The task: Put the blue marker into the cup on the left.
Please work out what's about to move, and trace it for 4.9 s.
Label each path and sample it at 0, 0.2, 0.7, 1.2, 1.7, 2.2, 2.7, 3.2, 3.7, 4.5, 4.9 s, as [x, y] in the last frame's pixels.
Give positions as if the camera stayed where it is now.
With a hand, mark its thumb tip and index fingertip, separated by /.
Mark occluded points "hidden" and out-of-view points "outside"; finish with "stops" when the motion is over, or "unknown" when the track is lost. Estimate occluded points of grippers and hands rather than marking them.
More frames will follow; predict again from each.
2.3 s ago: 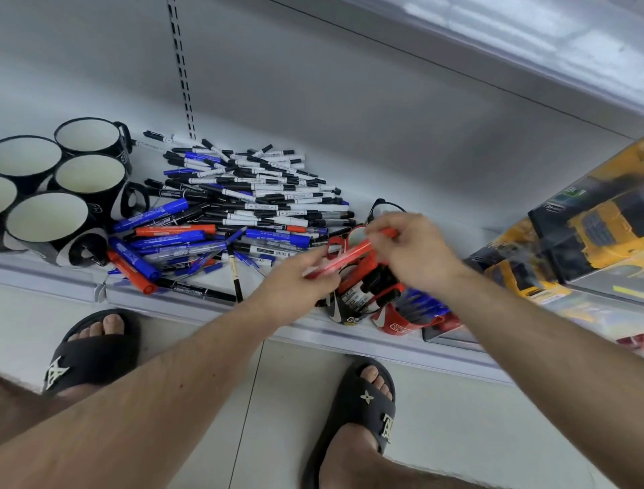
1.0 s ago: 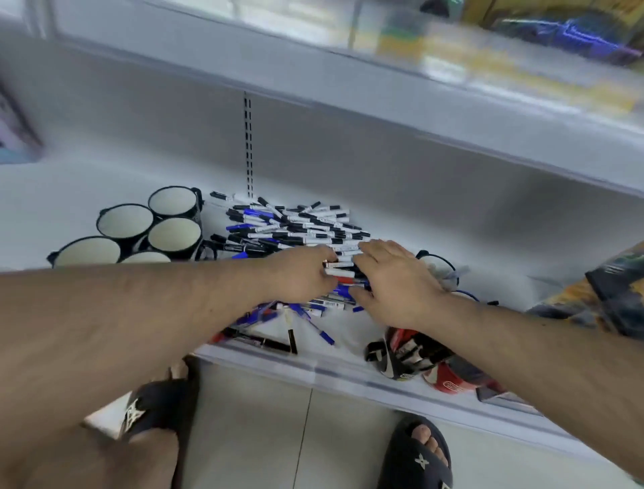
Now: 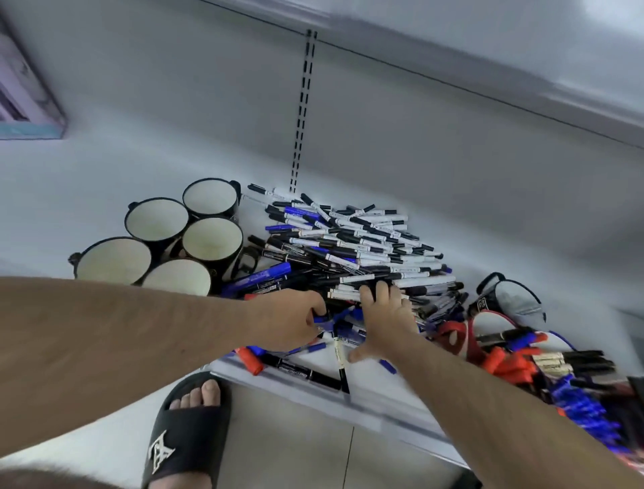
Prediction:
thick blue marker: hidden hidden [365, 299] [429, 316] [432, 387] [411, 385] [376, 364] [430, 336] [382, 370] [616, 366] outside
thick black marker: hidden hidden hidden [376, 236] [381, 386] [264, 321] [318, 356] [260, 322] [282, 389] [328, 384] [453, 415]
pair of white markers with black caps: hidden hidden hidden [375, 210] [294, 182] [281, 212] [358, 250] [296, 258] [365, 291] [408, 309] [530, 361]
thin red marker: hidden hidden [349, 294] [394, 248] [350, 243] [395, 256] [412, 240] [314, 256] [398, 279] [444, 307] [576, 361]
clear blue ballpoint pen: hidden hidden hidden [403, 287] [377, 324] [406, 346] [373, 329] [434, 291] [456, 236] [476, 327] outside
left hand: [312, 323]/[322, 312] [309, 325]/[321, 312] [305, 309]/[318, 296] [359, 272]/[350, 282] [349, 195]/[370, 221] [311, 210]/[305, 254] [396, 303]/[401, 309] [339, 253]/[329, 285] [393, 337]/[388, 363] [455, 361]/[443, 374] [550, 394]/[603, 417]
right hand: [348, 359]/[365, 286] [350, 349]/[358, 288] [360, 323]/[368, 306] [380, 287]/[390, 282] [324, 327]/[322, 302] [361, 283]/[353, 300] [367, 255]/[345, 256] [430, 220]/[411, 237] [442, 187]/[373, 251] [529, 274]/[541, 295] outside

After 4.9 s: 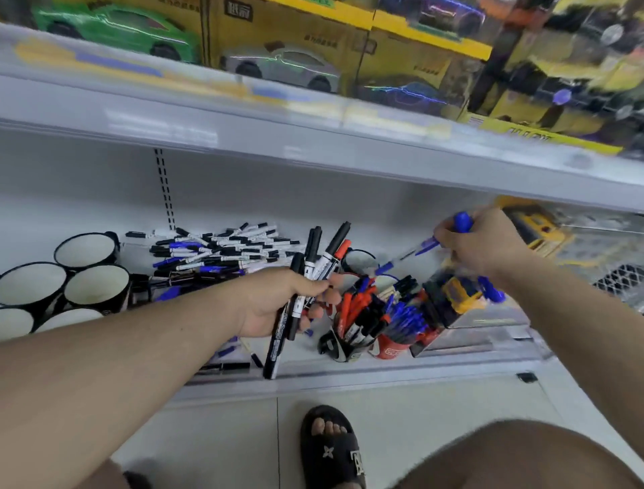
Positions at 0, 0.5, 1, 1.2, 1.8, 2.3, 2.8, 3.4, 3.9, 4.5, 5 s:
thick blue marker: [478, 257] [429, 294] [395, 271] [384, 263] [363, 275] [376, 257] [423, 249] [352, 265] [327, 257] [243, 285] [114, 234]
thick black marker: [283, 318] [313, 320] [284, 314] [282, 311] [261, 275] [266, 282] [261, 296] [260, 296] [228, 295] [86, 299] outside
pair of white markers with black caps: [312, 274] [331, 287] [305, 279] [307, 274] [262, 229] [294, 234] [281, 258] [281, 270] [254, 260] [163, 242] [61, 229]
thin red marker: [330, 266] [343, 286] [314, 289] [316, 285] [324, 226] [308, 252] [367, 250] hidden hidden hidden hidden
clear blue ballpoint pen: [402, 257] [410, 308] hidden hidden hidden hidden hidden hidden hidden hidden hidden
left hand: [326, 288]/[345, 287] [342, 300]/[355, 300] [318, 293]/[330, 293] [320, 287]/[334, 287] [278, 227]/[293, 224] [314, 250]/[326, 256] [298, 261]/[306, 269] [297, 272]/[300, 282] [269, 262]/[280, 268] [193, 247]/[186, 269] [86, 244]/[93, 248]
right hand: [439, 232]/[444, 244] [425, 303]/[430, 306] [380, 283]/[397, 288] [335, 238]/[347, 246] [338, 247]/[341, 251] [334, 211]/[340, 218] [393, 226]/[395, 225] [337, 277]/[358, 275] [319, 220]/[318, 230] [170, 279]/[187, 252] [153, 205]/[159, 208]

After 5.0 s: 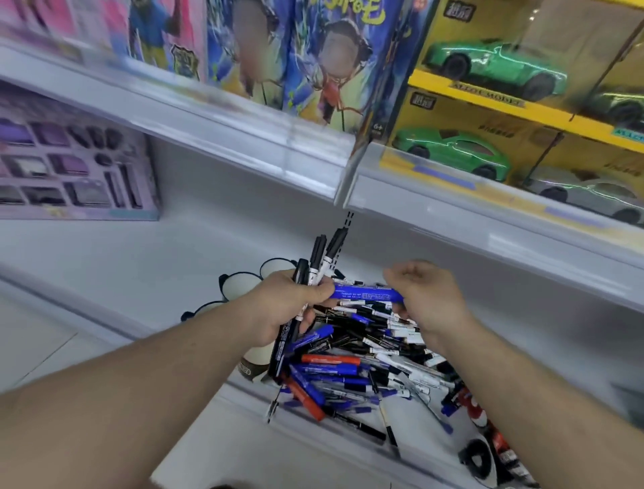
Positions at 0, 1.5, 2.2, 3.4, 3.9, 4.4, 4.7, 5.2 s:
thick blue marker: [366, 293] [287, 293] [291, 305] hidden [300, 309] stops
thick black marker: [287, 321] [285, 278] stops
pair of white markers with black caps: [319, 272] [223, 249] [240, 279] [280, 316] [264, 345] [266, 351] stops
thick blue marker: [327, 370] [327, 370] [327, 370] [327, 370] [327, 370] [327, 370] [304, 369] [324, 375]
thick red marker: [330, 359] [330, 359] [330, 359] [330, 359] [330, 359] [330, 359] [311, 359] [338, 366]
left hand: [333, 290]/[332, 292] [225, 260]/[233, 252] [248, 279]/[261, 278] [302, 303]/[303, 319] [275, 312]/[274, 314] [297, 325]/[294, 325] [313, 332]/[308, 335] [335, 330]/[329, 333]
right hand: [385, 270]/[388, 274] [308, 277]/[308, 279] [298, 293]/[300, 300] [329, 289]/[320, 283] [285, 323]/[286, 336] [326, 355]/[328, 358] [289, 385]/[314, 344] [332, 397]/[340, 357]

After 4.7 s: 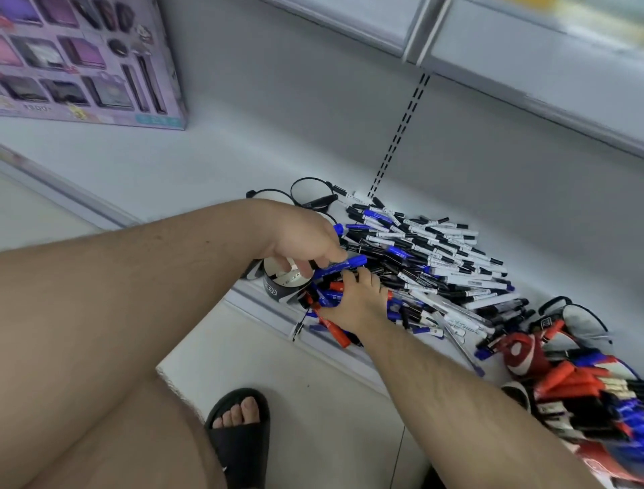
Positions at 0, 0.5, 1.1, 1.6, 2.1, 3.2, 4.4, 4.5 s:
thick blue marker: [332, 296] [353, 305] [351, 310] [409, 249] [491, 225] [575, 257] [534, 258] [526, 258]
thick red marker: [340, 287] [369, 297] [371, 298] [409, 263] [467, 244] [577, 324] [563, 279] [562, 281]
thick blue marker: hidden hidden hidden hidden [418, 285] [477, 265] [469, 228] [477, 231]
thick red marker: hidden [360, 317] [363, 320] [375, 309] [395, 291] [395, 312] [443, 271] [447, 273]
bunch of blue and black pens: hidden hidden hidden [366, 278] [437, 245] [439, 273] [438, 256] [443, 259]
left hand: [347, 256]/[341, 260] [373, 257]/[365, 260] [373, 272]/[361, 275] [383, 270]/[368, 271] [462, 291]/[435, 257] [436, 322]/[449, 301] [488, 298]/[496, 282] [492, 305]/[503, 289]
right hand: [315, 310]/[344, 273] [359, 327]/[371, 289] [379, 331]/[371, 289] [407, 281]/[417, 260] [423, 246]/[418, 243] [498, 301]/[497, 305] [489, 290]/[468, 300] [481, 294]/[466, 306]

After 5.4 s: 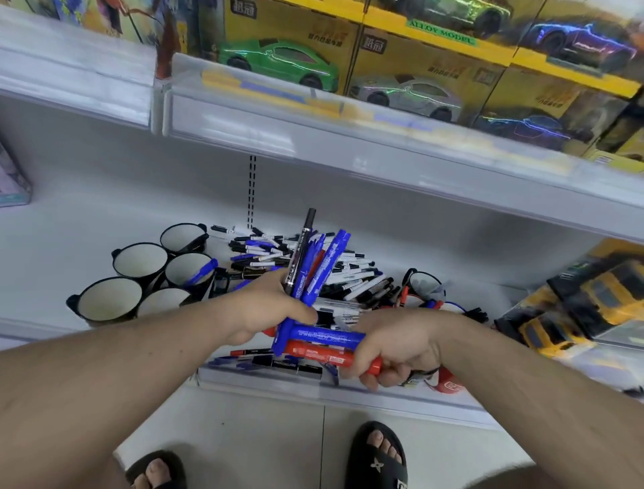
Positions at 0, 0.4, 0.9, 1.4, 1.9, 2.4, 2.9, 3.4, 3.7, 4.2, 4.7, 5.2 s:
thick blue marker: [330, 338] [396, 312] [357, 278] [254, 236] [223, 232] [197, 262] [192, 262] [192, 267] [192, 271] [191, 276] stops
thick red marker: [332, 357] [394, 333] [359, 299] [246, 251] [216, 249] [202, 273] stops
thick blue marker: [324, 268] [364, 258] [309, 249] [143, 225] [123, 216] [133, 215] [152, 222] [264, 210] [301, 241] [328, 255] [335, 286] [343, 291]
thick red marker: [305, 282] [342, 287] [287, 278] [116, 252] [96, 251] [102, 272] [111, 281] [202, 244] [246, 270] [293, 290] [344, 337] [333, 311]
bunch of blue and black pens: [298, 277] [340, 275] [288, 266] [117, 237] [99, 228] [112, 231] [128, 235] [196, 234] [221, 262] [254, 281] [269, 273] [267, 248]
left hand: [316, 322]/[314, 296] [366, 313]/[367, 310] [310, 301]/[308, 291] [147, 277]/[140, 261] [128, 269]/[121, 248] [137, 266]/[129, 244] [148, 273]/[146, 253] [217, 267]/[229, 248] [239, 302]/[267, 281] [279, 297]/[305, 296] [303, 279]/[309, 278] [299, 257]/[307, 246]
right hand: [349, 378]/[352, 374] [416, 323]/[407, 319] [388, 258]/[376, 266] [281, 230]/[272, 228] [241, 225]/[233, 225] [203, 252]/[206, 259] [197, 240]/[209, 255] [255, 206]/[250, 213] [275, 246]/[277, 249] [301, 253]/[301, 266] [312, 301]/[315, 312] [319, 298]/[312, 318]

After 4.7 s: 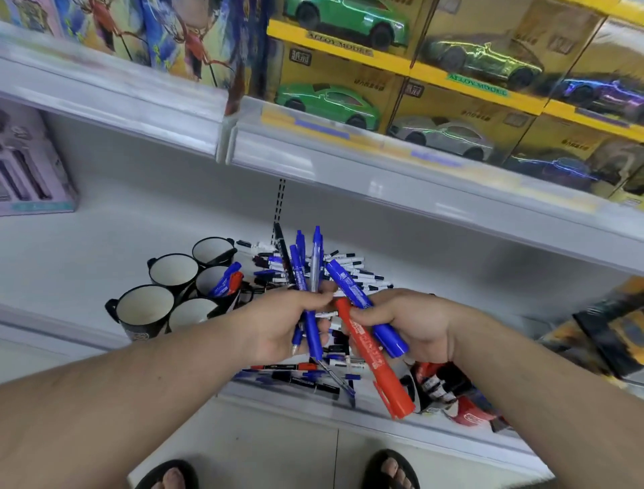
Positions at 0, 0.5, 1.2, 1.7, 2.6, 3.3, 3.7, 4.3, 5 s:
thick blue marker: [366, 308] [373, 312] [342, 263] [340, 278] [234, 252] hidden hidden hidden hidden
thick red marker: [373, 357] [363, 331] [342, 282] [334, 295] [231, 265] hidden hidden hidden hidden
bunch of blue and black pens: [303, 290] [303, 267] [273, 262] [277, 281] [166, 252] [191, 254] [241, 261] [294, 269] [397, 306]
pair of clear blue ballpoint pens: hidden hidden hidden hidden hidden [213, 240] [266, 252] [375, 283] [454, 312]
left hand: [334, 299]/[340, 298] [331, 277]/[339, 268] [305, 263]/[307, 260] [302, 287]/[304, 289] [182, 267]/[190, 262] [207, 266]/[217, 262] [255, 282]/[269, 279] [321, 273]/[334, 283] [423, 327]/[425, 326]
right hand: [344, 320]/[346, 330] [350, 317]/[342, 337] [375, 270]/[374, 255] [374, 273]/[369, 258] [248, 240]/[252, 254] [225, 268]/[220, 264] [283, 216]/[271, 240] [393, 258]/[392, 266] [468, 298]/[466, 279]

